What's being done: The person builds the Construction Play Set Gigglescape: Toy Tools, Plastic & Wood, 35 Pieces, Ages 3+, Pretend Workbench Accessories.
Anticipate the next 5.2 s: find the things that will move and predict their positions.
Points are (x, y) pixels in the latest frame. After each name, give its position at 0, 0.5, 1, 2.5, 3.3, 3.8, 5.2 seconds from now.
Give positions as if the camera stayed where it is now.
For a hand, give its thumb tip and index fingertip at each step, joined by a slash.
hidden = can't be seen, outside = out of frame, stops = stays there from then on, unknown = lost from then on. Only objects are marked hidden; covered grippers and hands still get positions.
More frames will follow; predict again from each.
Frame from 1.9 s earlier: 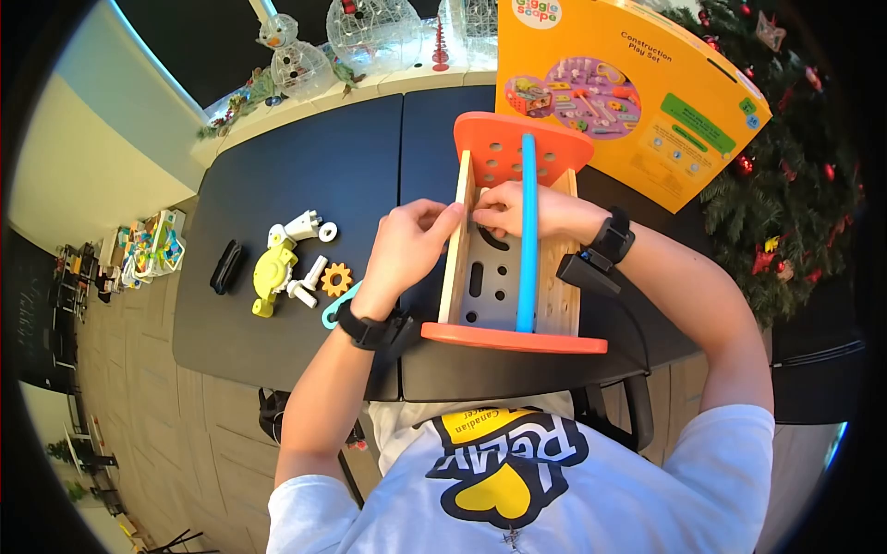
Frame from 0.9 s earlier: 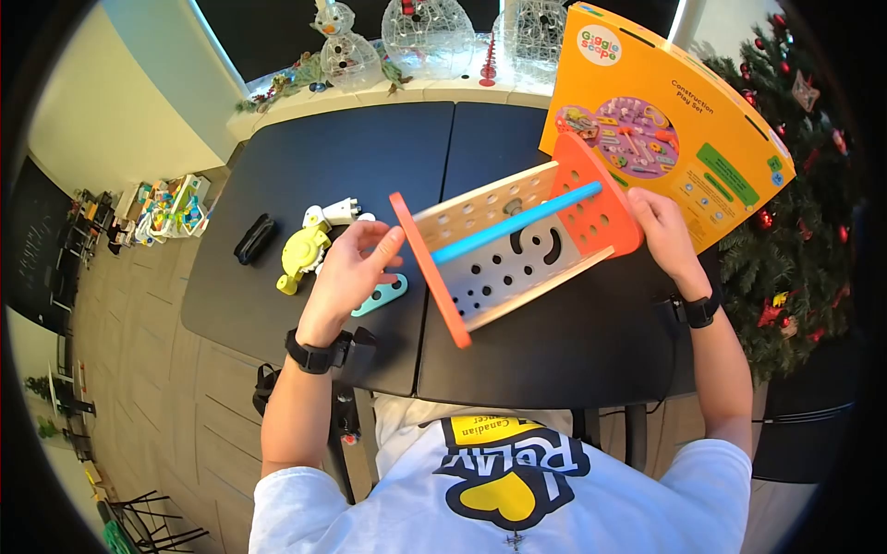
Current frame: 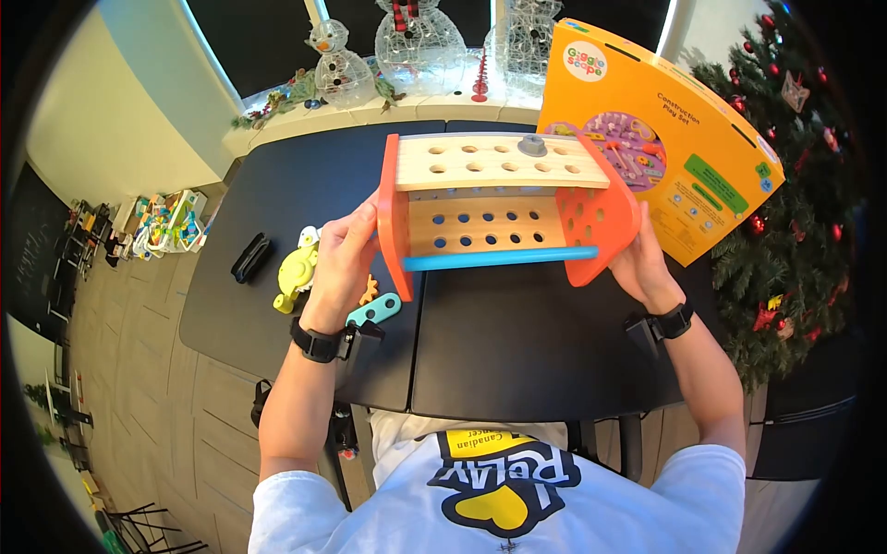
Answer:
orange toy gear: (369, 289) hidden hidden (355, 288) (326, 284) (427, 290) (488, 249)
white toy bolt: hidden hidden hidden (320, 254) (337, 284) (428, 274) (484, 256)
left hand: (362, 204)/(396, 200) (420, 256)/(415, 198) (398, 265)/(415, 221) (314, 264)/(307, 251) (360, 296)/(332, 263) (430, 311)/(413, 289) (480, 274)/(486, 206)
right hand: (640, 198)/(593, 189) (606, 263)/(598, 182) (579, 272)/(585, 200) (368, 294)/(369, 284) (358, 301)/(332, 278) (438, 304)/(435, 276) (487, 262)/(496, 254)

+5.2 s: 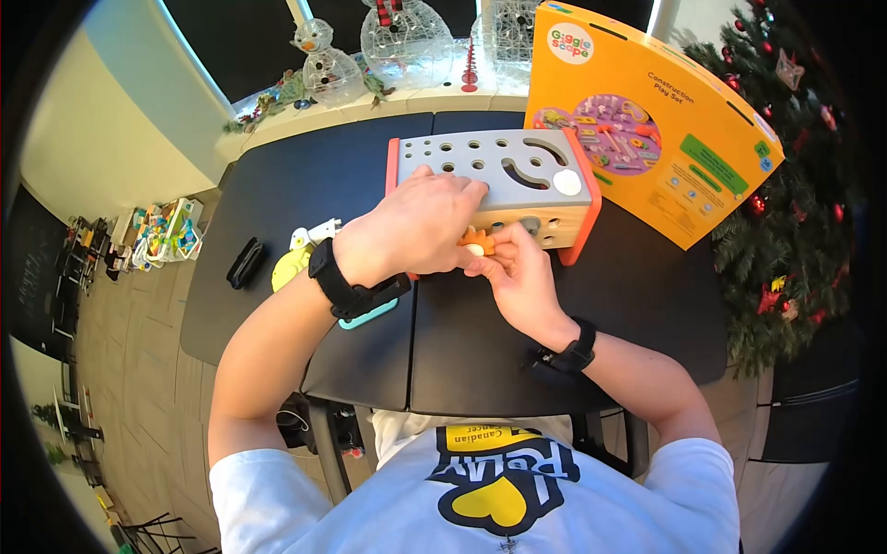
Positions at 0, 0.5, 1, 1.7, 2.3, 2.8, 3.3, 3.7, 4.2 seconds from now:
wooden toy toolbox with red ends: (496, 187) (497, 187) (496, 188) (468, 197) (448, 231) (441, 233) (460, 217) stops
orange toy gear: (478, 242) (481, 240) (479, 233) (440, 285) stops
white toy bolt: (474, 249) (475, 244) (472, 241) (439, 296) stops
yellow and white toy circular saw: (297, 259) (297, 259) (297, 259) (297, 259) (297, 259) (293, 263) (269, 238) (382, 343) (354, 293)
left hand: (471, 268)/(473, 198) (469, 255)/(472, 199) (466, 249)/(473, 198) (370, 217)/(392, 190) (289, 265)/(268, 250) (317, 247)/(308, 227) (310, 224)/(292, 184) (430, 344)/(408, 268) (410, 258)/(398, 166)
right hand: (479, 255)/(487, 247) (478, 250)/(484, 243) (483, 261)/(496, 234) (542, 184)/(542, 150) (526, 227)/(530, 182) (525, 232)/(526, 184) (516, 263)/(494, 189) (474, 286)/(458, 234) (452, 267)/(446, 202)

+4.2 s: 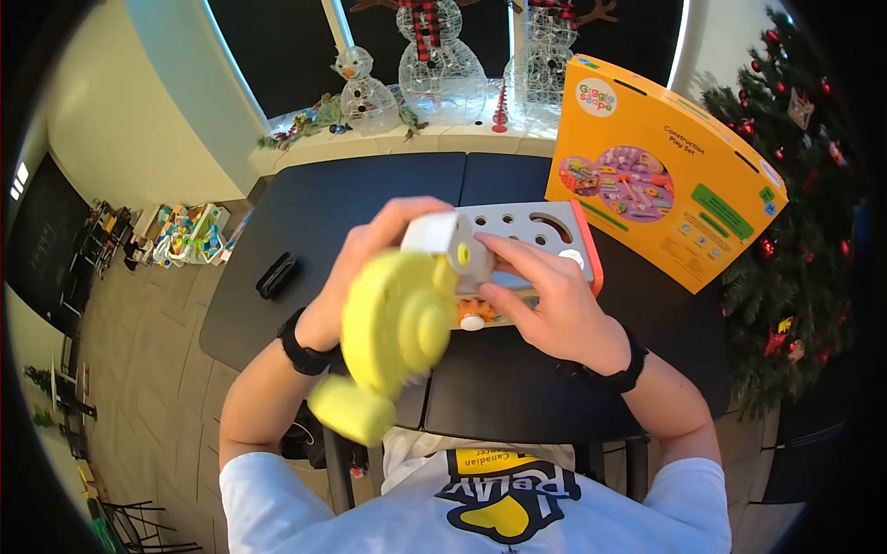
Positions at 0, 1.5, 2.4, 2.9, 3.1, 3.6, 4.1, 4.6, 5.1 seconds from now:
wooden toy toolbox with red ends: (516, 252) (483, 264) (497, 270) (494, 267) (491, 268) (503, 265) (508, 253) (507, 252) (504, 261)
orange toy gear: (475, 312) (475, 312) (475, 312) (475, 312) (475, 312) (502, 309) (499, 247) (484, 213) (481, 216)
white toy bolt: (473, 321) (473, 321) (473, 321) (473, 321) (473, 321) (502, 317) (502, 247) (482, 203) (479, 206)
white toy bolt: hidden hidden (348, 317) (411, 251) (416, 249) (422, 246) (415, 238) (428, 255) (440, 269)
yellow and white toy circular saw: (405, 307) (406, 207) (466, 202) (466, 202) (466, 202) (483, 195) (429, 143) (433, 167) (438, 180)
left hand: (447, 285)/(444, 206) (420, 226)/(415, 177) (342, 323)/(347, 307) (405, 261)/(403, 249) (418, 258)/(413, 237) (434, 331)/(428, 238) (434, 316)/(412, 208) (423, 257)/(427, 232) (401, 252)/(405, 251)
right hand: (482, 296)/(482, 240) (538, 285)/(546, 241) (575, 265)/(570, 225) (571, 265)/(573, 224) (568, 266)/(572, 227) (589, 300)/(592, 255) (610, 265)/(603, 237) (604, 268)/(599, 228) (612, 259)/(616, 224)

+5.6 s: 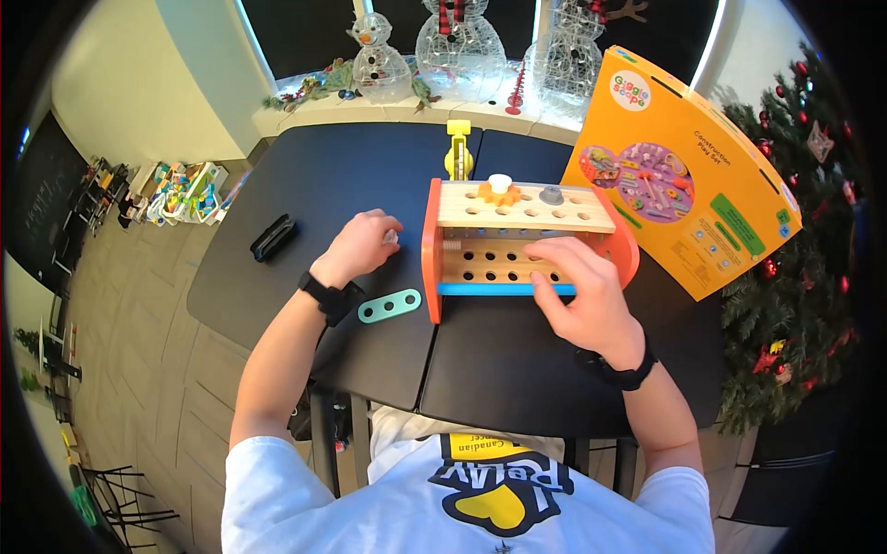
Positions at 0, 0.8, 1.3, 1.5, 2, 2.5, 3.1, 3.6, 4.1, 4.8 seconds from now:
white toy nut: (391, 235) (467, 267) (471, 257) (466, 247) (462, 246) (463, 245) (461, 245) (462, 245) (462, 244) (471, 247)
left hand: (394, 245)/(398, 230) (469, 286)/(469, 251) (417, 218)/(429, 237) (422, 221)/(428, 239) (424, 222)/(426, 244) (425, 222)/(425, 243) (426, 222)/(425, 245) (425, 223)/(425, 244) (428, 223)/(427, 243) (435, 228)/(436, 249)
right hand: (537, 276)/(534, 252) (472, 269)/(469, 258) (475, 257)/(475, 247) (470, 248)/(468, 236) (462, 250)/(454, 235) (468, 251)/(459, 236) (468, 249)/(461, 236) (467, 248)/(458, 235) (466, 252)/(457, 236) (479, 251)/(470, 236)

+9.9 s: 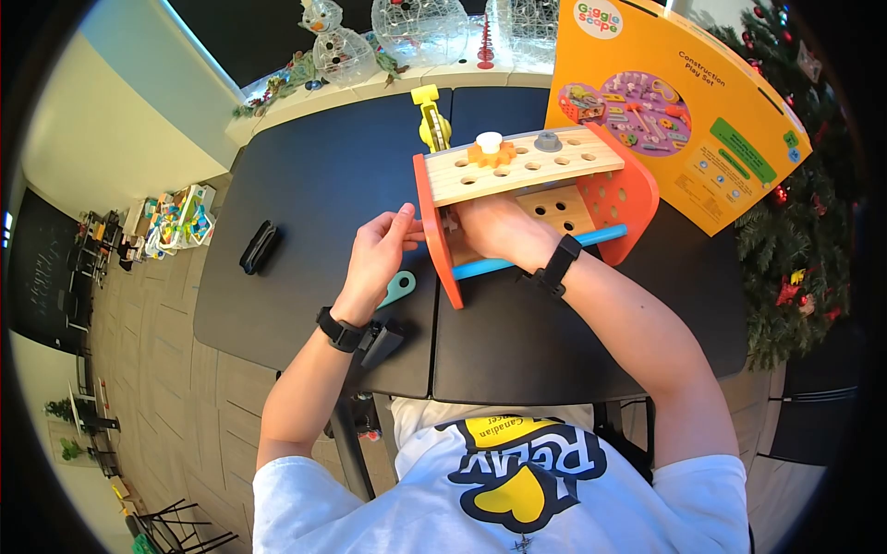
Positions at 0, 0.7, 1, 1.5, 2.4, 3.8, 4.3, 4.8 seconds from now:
wooden toy toolbox with red ends: (528, 204) (528, 203) (528, 204) (528, 204) (528, 204) (532, 202) (513, 175) (470, 156)
orange toy gear: (491, 152) (491, 152) (491, 152) (491, 152) (491, 152) (491, 152) (477, 136) (445, 161)
white toy bolt: (489, 141) (489, 141) (489, 141) (489, 141) (489, 141) (489, 141) (474, 124) (447, 162)
yellow and white toy circular saw: (432, 119) (432, 119) (432, 119) (432, 119) (432, 119) (432, 119) (407, 84) (369, 58)
right hand: (456, 216)/(451, 201) (454, 228)/(455, 212) (450, 228)/(448, 206) (449, 233)/(449, 207) (453, 224)/(455, 210) (639, 130)/(634, 123) (613, 134)/(586, 130) (580, 148)/(564, 131)

